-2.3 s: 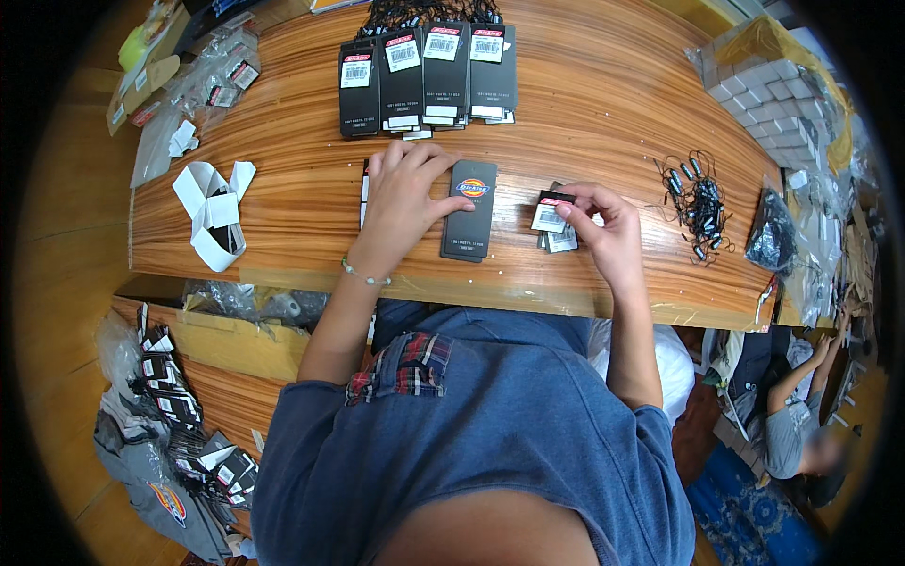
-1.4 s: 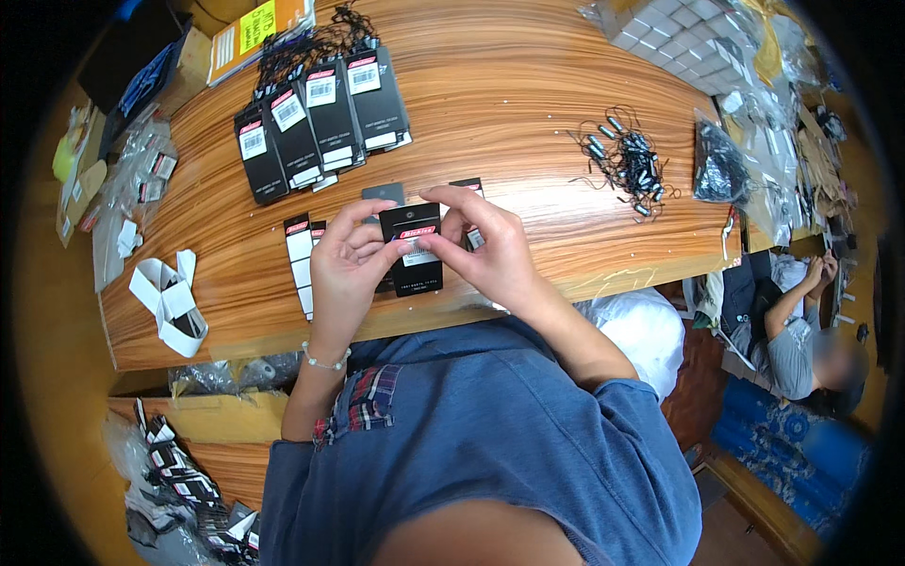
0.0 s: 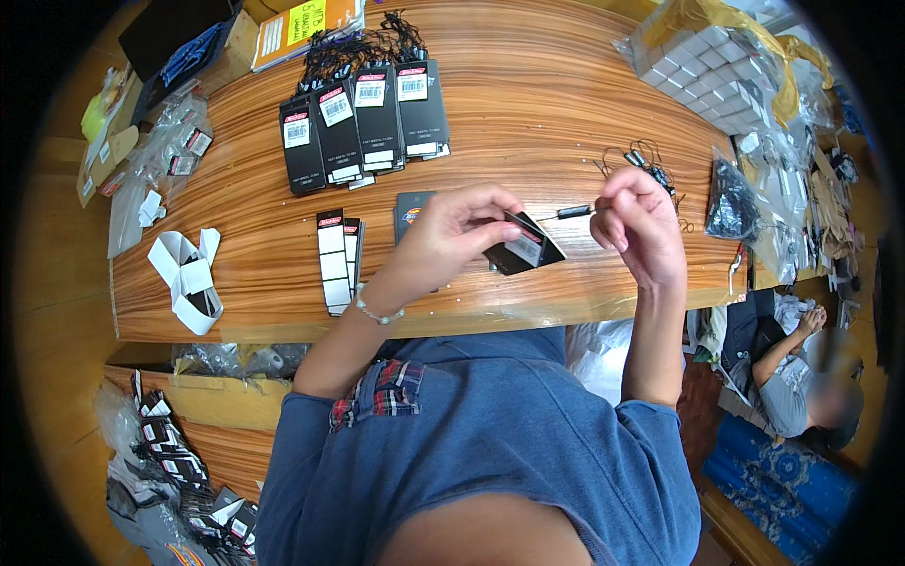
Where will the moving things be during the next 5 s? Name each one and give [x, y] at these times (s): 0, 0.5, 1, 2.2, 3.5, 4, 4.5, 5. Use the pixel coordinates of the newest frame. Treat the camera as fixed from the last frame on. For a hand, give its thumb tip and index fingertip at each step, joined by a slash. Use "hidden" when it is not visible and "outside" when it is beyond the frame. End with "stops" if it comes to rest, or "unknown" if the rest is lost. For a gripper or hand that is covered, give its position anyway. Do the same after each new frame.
large black Dickies hang tag: [523, 248] [476, 258] [462, 251] [435, 202] [438, 195] [440, 195] [393, 179] [420, 228]
small barcode tag: [525, 246] [479, 250] [465, 244] [439, 193] hidden hidden hidden [416, 219]
black cord with plastic seal: [573, 212] [540, 197] [528, 194] [455, 229] [452, 243] [449, 239] [445, 244] [470, 169]
left hand: [517, 232]/[522, 217] [469, 241]/[469, 223] [455, 235]/[453, 216] [428, 195]/[413, 186] [437, 216]/[430, 203] [440, 217]/[432, 205] [423, 216]/[429, 203] [417, 221]/[417, 197]
right hand: [620, 197]/[601, 186] [632, 199]/[636, 157] [621, 185]/[631, 159] [464, 208]/[469, 208] [449, 197]/[457, 196] [459, 195]/[453, 172] [453, 190]/[443, 179] [544, 119]/[533, 115]

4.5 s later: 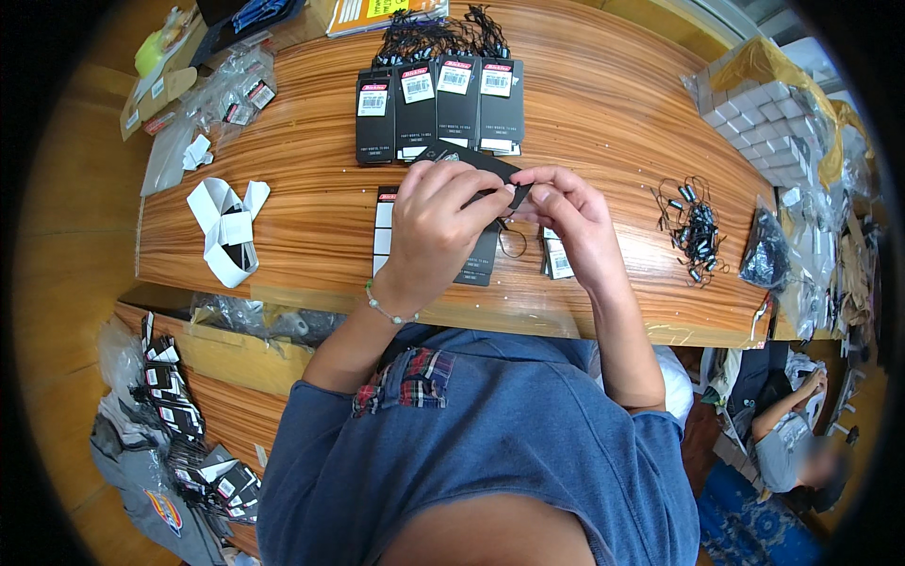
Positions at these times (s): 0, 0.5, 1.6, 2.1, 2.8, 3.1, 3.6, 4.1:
large black Dickies hang tag: [474, 167] [492, 220] [489, 247] [484, 241] [477, 233] [473, 230] [491, 198] [525, 224]
small barcode tag: hidden [491, 210] hidden hidden hidden hidden [490, 209] [529, 213]
black cord with plastic seal: [512, 241] [553, 173] hidden [501, 241] [542, 238] [531, 227] [511, 208] [504, 199]
narrow tag with white labels: [383, 229] [383, 229] [464, 224] [482, 238] [508, 182] [427, 152] [496, 187] hidden
left hand: [497, 208]/[506, 197] [490, 212]/[496, 189] [473, 200]/[464, 183] [501, 215]/[498, 195] [501, 216]/[518, 196] [482, 201]/[495, 185] [468, 202]/[476, 192] [512, 212]/[496, 192]
right hand: [529, 190]/[520, 177] [630, 142]/[621, 136] [498, 204]/[506, 170] [518, 196]/[530, 173] [532, 186]/[534, 149] [528, 176]/[515, 172] [638, 138]/[622, 133] [637, 137]/[619, 133]

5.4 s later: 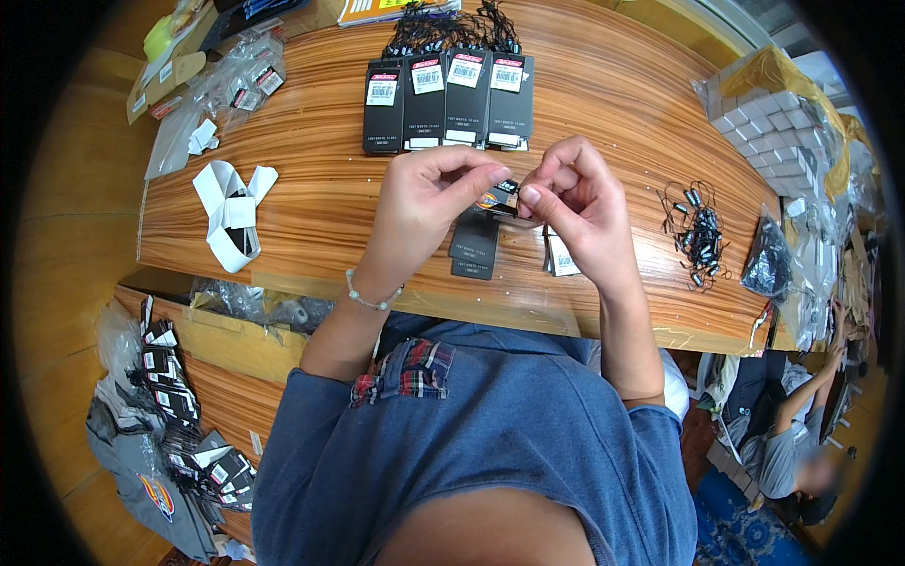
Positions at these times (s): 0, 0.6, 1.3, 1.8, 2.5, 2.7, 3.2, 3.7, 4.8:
large black Dickies hang tag: [498, 201] [478, 229] [510, 216] [509, 118] [514, 108] [516, 105] stops
small barcode tag: hidden hidden hidden [505, 92] [517, 79] stops
black cord with plastic seal: [506, 185] [512, 202] [591, 134] [549, 30] [522, 35] [512, 40] hidden hidden hidden
large black Dickies hang tag: [474, 243] [474, 243] [474, 243] [474, 243] [474, 243] [474, 243] [474, 243] [483, 206] [554, 227]
small barcode tag: hidden hidden hidden [561, 219] [561, 219] [561, 219] [561, 219] [561, 218] [516, 213]
left hand: [497, 173]/[505, 171] [507, 185]/[515, 188] [519, 185]/[528, 139] [513, 91]/[507, 68] [515, 90]/[514, 69] [509, 113]/[513, 90] [513, 129]/[510, 95] [471, 236]/[486, 177] [503, 209]/[506, 183]
right hand: [525, 189]/[541, 177] [520, 199]/[536, 177] [568, 137]/[557, 151] outside outside outside outside [571, 224]/[577, 199] [685, 214]/[687, 209]

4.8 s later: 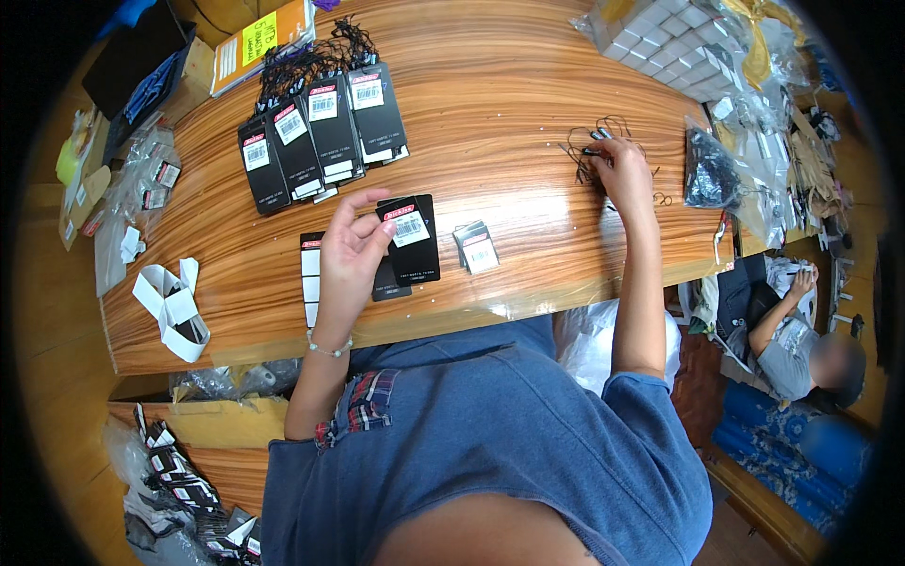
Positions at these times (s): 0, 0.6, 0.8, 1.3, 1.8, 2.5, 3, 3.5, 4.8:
large black Dickies hang tag: [412, 241] [475, 249] [520, 232] [513, 262] [452, 184] [444, 180] [459, 148] [380, 120] [438, 208]
small barcode tag: [407, 225] [478, 245] [522, 228] [520, 260] [454, 174] [447, 169] hidden hidden [431, 213]
black cord with plastic seal: hidden [615, 138] [587, 151] [533, 201] [518, 139] [489, 214] [471, 212] hidden [465, 161]
left hand: [393, 225]/[390, 198] [462, 231]/[470, 219] [510, 216]/[523, 206] [515, 249]/[523, 237] [440, 173]/[442, 149] [441, 170]/[439, 148] [442, 180]/[450, 159] [436, 176]/[457, 158] [319, 267]/[303, 224]
right hand: [599, 156]/[600, 150] [624, 130]/[616, 121] [597, 146]/[588, 128] [598, 112]/[597, 99] [561, 130]/[571, 107] [478, 162]/[492, 131] [470, 152]/[490, 114] [473, 136]/[463, 132] [509, 103]/[501, 82]

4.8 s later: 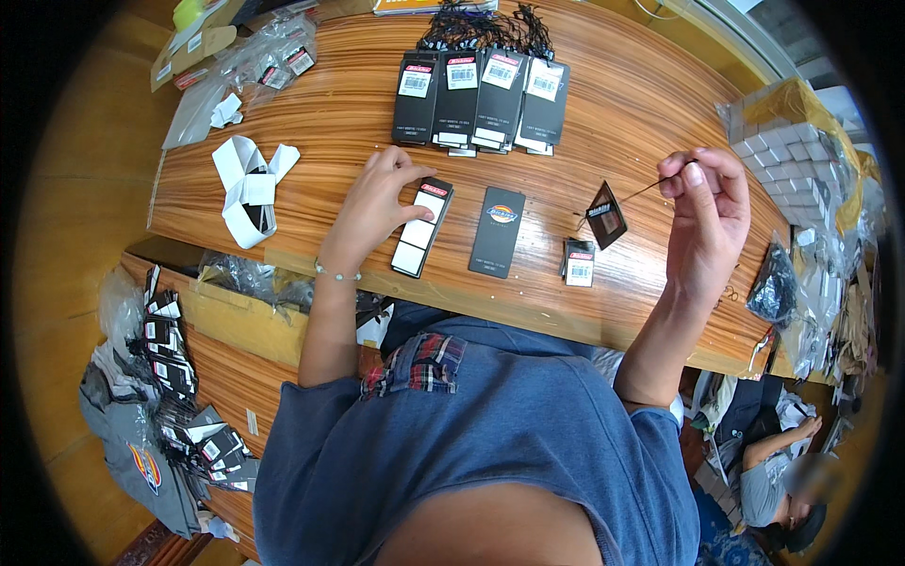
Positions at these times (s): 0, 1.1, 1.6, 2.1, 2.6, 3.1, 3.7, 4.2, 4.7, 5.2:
large black Dickies hang tag: [607, 216] [544, 208] [541, 160] [565, 241] [562, 187] [542, 197] [548, 190] [552, 206] [531, 216] [547, 202]
small barcode tag: [605, 218] hidden hidden hidden hidden [557, 188] [554, 188] [552, 193] [526, 211] [539, 195]
black cord with plastic seal: [639, 191] hidden [588, 148] [601, 150] [569, 193] [553, 170] [546, 152] [551, 168] [556, 184] [615, 150]
narrow tag with white labels: [421, 226] [572, 158] [540, 147] hidden hidden hidden hidden hidden hidden hidden
left hand: [427, 214]/[430, 168] [540, 175]/[554, 157] [513, 157]/[527, 149] [527, 171]/[534, 161] [557, 203]/[556, 173] [545, 183]/[538, 166] [541, 162]/[543, 135] [545, 174]/[549, 152] [552, 189]/[561, 172] [563, 176]/[562, 131]
right hand: [693, 166]/[693, 147] [569, 161]/[575, 133] [659, 142]/[650, 141] [671, 135]/[657, 128] [670, 132]/[655, 120] [709, 142]/[695, 133] [592, 172]/[591, 148] [577, 179]/[587, 158] [574, 191]/[581, 172] [601, 158]/[589, 152]

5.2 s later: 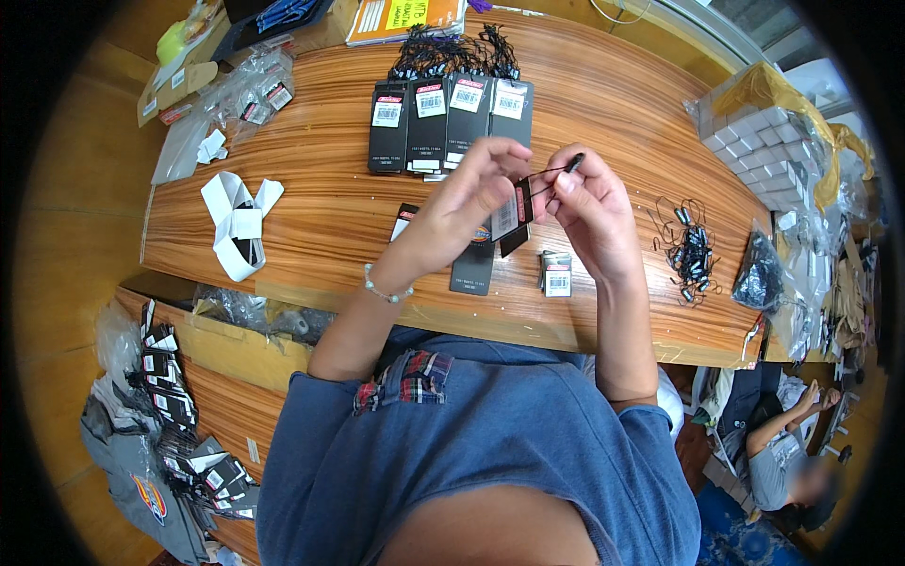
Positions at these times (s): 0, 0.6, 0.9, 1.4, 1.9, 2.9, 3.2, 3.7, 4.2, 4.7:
large black Dickies hang tag: [513, 219] [498, 248] [507, 223] [517, 210] [517, 203] [509, 126] stops
small barcode tag: [505, 214] [500, 222] [514, 200] [521, 184] [520, 177] [509, 102] [511, 107] [507, 100] stops
black cord with plastic seal: [574, 163] [578, 180] [584, 146] [581, 122] [581, 116] [529, 51] [514, 61] [510, 68] hidden hidden
left hand: [526, 193]/[524, 149] [526, 225]/[538, 191] [526, 196]/[537, 175] [538, 188]/[542, 160] [551, 218]/[539, 154] [512, 103]/[504, 78] [512, 113]/[506, 96] [501, 136]/[504, 107] [471, 251]/[476, 197] [482, 262]/[479, 224]
right hand: [561, 172]/[549, 167] [670, 123]/[655, 130] [696, 67]/[684, 67] [680, 25]/[664, 25] [690, 25]/[673, 21] outside outside [491, 24]/[487, 28] [560, 150]/[553, 139] [564, 267]/[566, 247]

